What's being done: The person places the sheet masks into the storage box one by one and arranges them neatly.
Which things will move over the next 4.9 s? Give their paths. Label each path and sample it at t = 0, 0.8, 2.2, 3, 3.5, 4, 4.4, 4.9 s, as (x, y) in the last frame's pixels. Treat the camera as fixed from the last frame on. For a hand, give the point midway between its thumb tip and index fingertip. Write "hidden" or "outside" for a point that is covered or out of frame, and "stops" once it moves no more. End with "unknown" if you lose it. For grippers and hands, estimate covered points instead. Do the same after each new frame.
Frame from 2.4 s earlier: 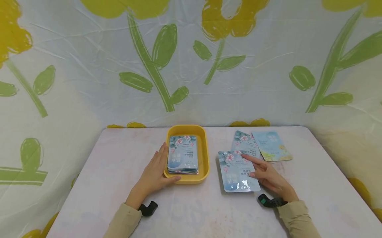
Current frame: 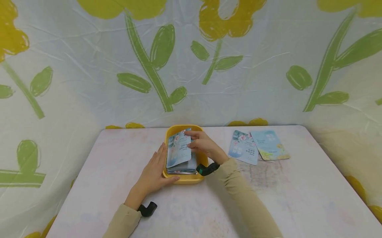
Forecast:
right hand: (192, 139) (195, 140) (260, 126) (280, 142) (278, 147) (287, 151) (292, 149) (290, 143)

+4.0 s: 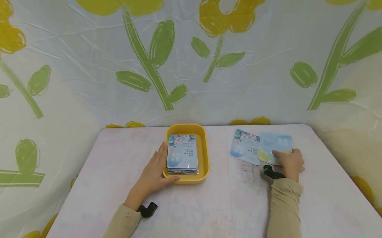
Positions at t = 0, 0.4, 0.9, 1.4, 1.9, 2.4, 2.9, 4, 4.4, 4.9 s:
blue and yellow sheet mask packet: (275, 148) (278, 148) (274, 142) (257, 134) (236, 133) (215, 129) (199, 132) (183, 145) (181, 147) (181, 148)
right hand: (291, 151) (296, 149) (293, 142) (275, 133) (254, 131) (232, 130) (216, 134) (199, 145) (195, 148) (190, 154)

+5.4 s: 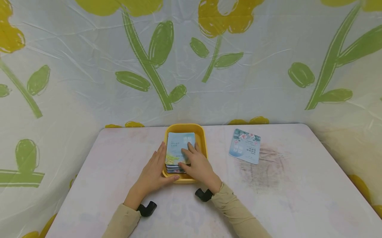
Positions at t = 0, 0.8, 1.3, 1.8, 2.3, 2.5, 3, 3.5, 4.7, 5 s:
right hand: (186, 157) (184, 161) (183, 161) (184, 160) (197, 144) (211, 137) (243, 134) (255, 142) (254, 146) (256, 146)

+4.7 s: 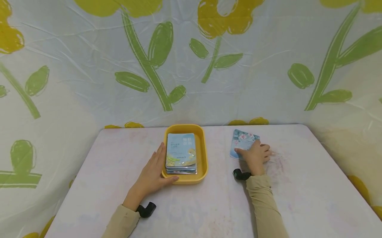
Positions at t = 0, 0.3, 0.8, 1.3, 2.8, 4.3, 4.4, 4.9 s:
blue floral sheet mask packet: (245, 145) (245, 145) (246, 145) (245, 144) (212, 134) (181, 147) stops
right hand: (253, 146) (256, 147) (257, 145) (259, 142) (228, 133) (194, 149) stops

